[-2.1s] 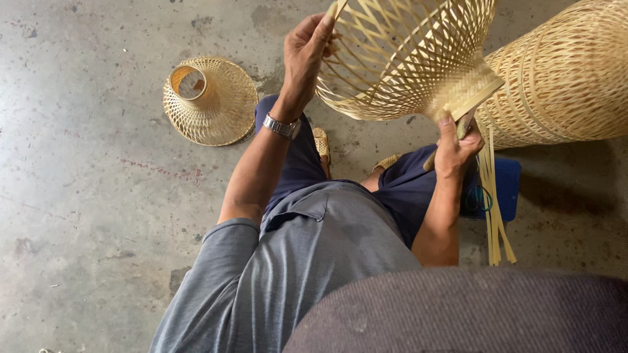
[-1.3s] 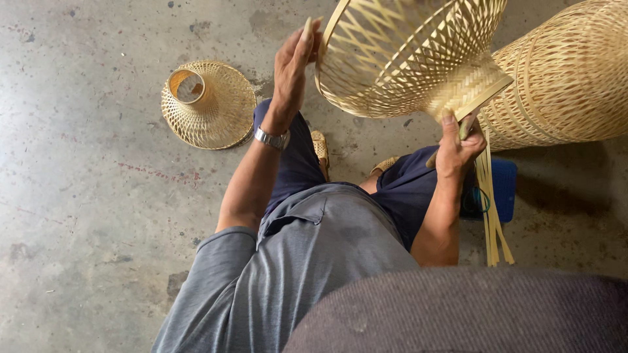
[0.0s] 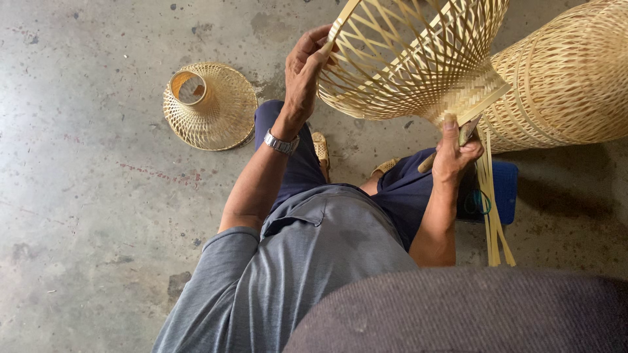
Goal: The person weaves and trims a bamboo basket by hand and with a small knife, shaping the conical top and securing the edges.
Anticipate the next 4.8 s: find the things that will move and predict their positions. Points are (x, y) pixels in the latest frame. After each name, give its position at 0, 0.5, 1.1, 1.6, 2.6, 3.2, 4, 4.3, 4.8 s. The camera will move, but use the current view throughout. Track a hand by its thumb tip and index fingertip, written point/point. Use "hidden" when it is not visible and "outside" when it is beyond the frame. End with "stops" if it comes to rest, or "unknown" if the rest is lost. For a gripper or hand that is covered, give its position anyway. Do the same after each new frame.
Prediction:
conical woven bamboo basket top: (422, 57) (419, 58) (416, 60) (412, 57) stops
left hand: (324, 51)/(334, 31) (324, 47)/(330, 36) (318, 63)/(323, 51) (319, 45)/(324, 33) (327, 43)/(332, 17) (316, 58)/(321, 49) (328, 45)/(329, 19) (321, 46)/(325, 25) (318, 63)/(323, 41)
right hand: (452, 121)/(449, 151) (446, 124)/(457, 149) (449, 115)/(447, 128) (440, 117)/(443, 141) (437, 115)/(446, 137) (437, 111)/(441, 137) (447, 108)/(450, 134) (443, 113)/(447, 138) (444, 116)/(445, 128)

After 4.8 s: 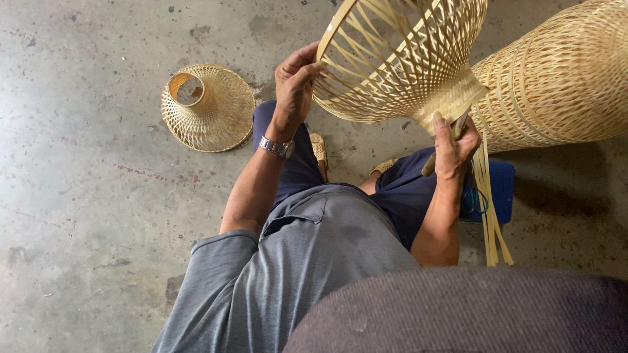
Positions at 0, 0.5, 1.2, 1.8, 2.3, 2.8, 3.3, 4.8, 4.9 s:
conical woven bamboo basket top: (408, 61) (413, 61) (407, 76) (403, 78) (415, 72) (416, 70) (406, 76) stops
small wooden-handled knife: (453, 135) (461, 135) (463, 145) (463, 147) (468, 145) (467, 144) (464, 148) (466, 142) (466, 141)
left hand: (316, 66)/(321, 45) (311, 50)/(321, 24) (323, 58)/(347, 58) (325, 66)/(338, 59) (311, 50)/(323, 54) (332, 60)/(337, 50) (316, 70)/(326, 72) (322, 52)/(319, 57) (312, 47)/(315, 60)
right hand: (440, 119)/(441, 130) (450, 115)/(454, 142) (451, 130)/(453, 149) (451, 131)/(452, 144) (460, 127)/(463, 144) (454, 127)/(457, 141) (452, 133)/(459, 154) (451, 124)/(461, 150) (451, 122)/(460, 148)

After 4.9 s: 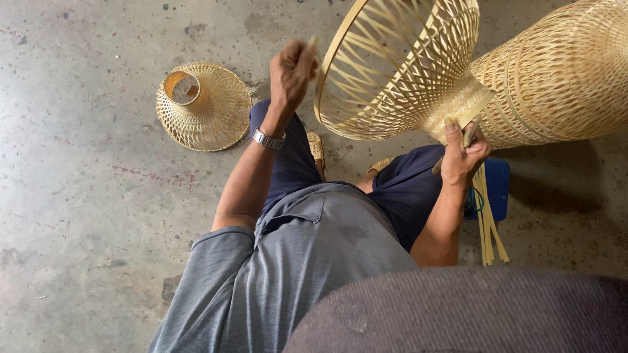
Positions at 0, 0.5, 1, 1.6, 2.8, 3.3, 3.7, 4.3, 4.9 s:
conical woven bamboo basket top: (406, 71) (412, 70) (416, 68) (430, 69) (415, 55) (404, 56) (402, 70) (391, 91) (389, 97)
small wooden-handled knife: (464, 140) (465, 142) (468, 140) (491, 139) (412, 120) (421, 100) (418, 101) (423, 89) (420, 87)
left hand: (310, 46)/(313, 59) (338, 51)/(344, 39) (331, 52)/(339, 42) (338, 25)/(341, 30) (350, 56)/(363, 48) (353, 66)/(364, 60) (357, 73)/(368, 70) (363, 65)/(371, 69) (364, 66)/(371, 73)
right hand: (450, 121)/(458, 148) (450, 123)/(457, 150) (450, 122)/(460, 149) (470, 119)/(482, 153) (402, 101)/(406, 98) (389, 70)/(394, 65) (383, 82)/(380, 62) (384, 89)/(383, 60) (383, 78)/(379, 56)

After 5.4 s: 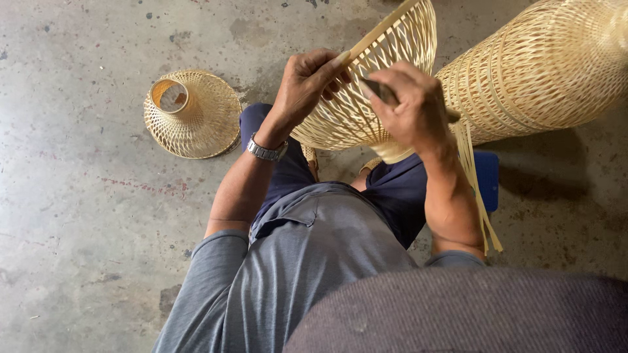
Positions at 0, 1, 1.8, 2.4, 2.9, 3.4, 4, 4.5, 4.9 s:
conical woven bamboo basket top: (378, 78) (384, 64) (383, 62) (385, 63) (385, 63) (385, 62) (379, 44) (379, 50) (385, 57)
small wooden-handled knife: (404, 100) (393, 104) (389, 92) (388, 87) (386, 89) (375, 84) (445, 141) (451, 117) (453, 122)
left hand: (341, 60)/(350, 67) (338, 58)/(349, 56) (339, 59)/(350, 56) (342, 62)/(352, 61) (344, 64)/(354, 64) (350, 71)/(354, 62) (317, 47)/(322, 38) (295, 46)/(296, 39) (292, 49)/(296, 41)
right hand: (369, 84)/(374, 76) (363, 96)/(370, 87) (365, 81)/(371, 93) (366, 83)/(369, 85) (367, 87)/(370, 86) (363, 78)/(365, 84) (452, 105)/(446, 106) (437, 91)/(440, 108) (437, 97)/(442, 120)

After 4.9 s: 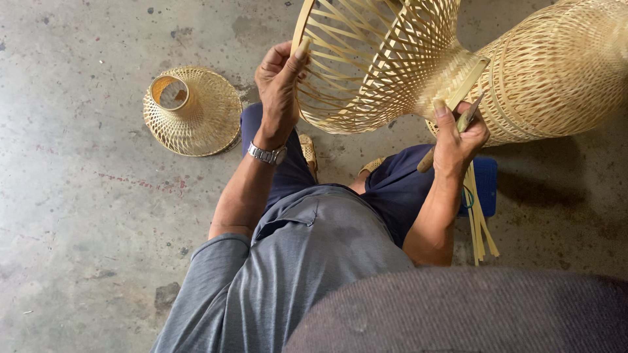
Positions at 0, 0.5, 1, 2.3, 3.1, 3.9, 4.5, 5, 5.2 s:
conical woven bamboo basket top: (391, 64) (393, 68) (399, 65) (399, 58) (393, 59) (406, 56) (401, 58) (406, 59) (409, 58)
small wooden-handled knife: (456, 129) (468, 118) (469, 118) (473, 118) (467, 114) (476, 116) (466, 115) (466, 106) (464, 105)
left hand: (300, 53)/(304, 46) (297, 58)/(300, 45) (294, 50)/(302, 46) (300, 39)/(311, 26) (299, 37)/(305, 28) (300, 40)/(308, 20) (304, 37)/(313, 25) (314, 41)/(290, 4) (337, 59)/(301, 14)
right hand: (441, 104)/(446, 127) (445, 100)/(452, 124) (447, 102)/(455, 125) (451, 100)/(458, 118) (446, 97)/(452, 121) (455, 95)/(462, 118) (445, 95)/(453, 120) (444, 90)/(450, 111) (443, 87)/(450, 106)

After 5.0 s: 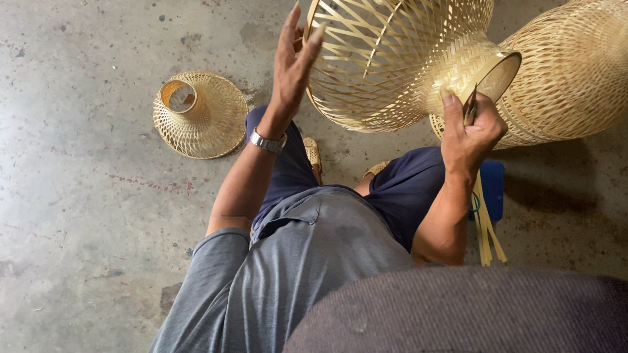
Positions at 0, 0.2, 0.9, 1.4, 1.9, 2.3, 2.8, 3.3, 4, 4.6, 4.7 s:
conical woven bamboo basket top: (410, 61) (412, 60) (406, 63) (401, 61) (395, 63) (388, 64) (396, 60) (397, 60) (397, 56) stops
small wooden-handled knife: (470, 108) (469, 107) (466, 107) (469, 115) (453, 128) (446, 129) (450, 129) (449, 130) (451, 127) (445, 130) (444, 131)
left hand: (318, 43)/(295, 6) (340, 61)/(305, 16) (352, 77)/(342, 63) (293, 40)/(312, 31) (304, 48)/(308, 46) (300, 54)/(303, 48) (304, 52)/(307, 34) (305, 51)/(310, 37) (305, 56)/(309, 47) (297, 57)/(308, 39) (300, 53)/(309, 33)
right hand: (448, 92)/(454, 113) (446, 89)/(454, 109) (444, 90)/(450, 109) (447, 99)/(450, 109) (431, 110)/(438, 133) (427, 111)/(430, 128) (429, 112)/(434, 131) (427, 116)/(438, 139) (431, 111)/(433, 130) (425, 114)/(437, 138) (425, 116)/(435, 137)

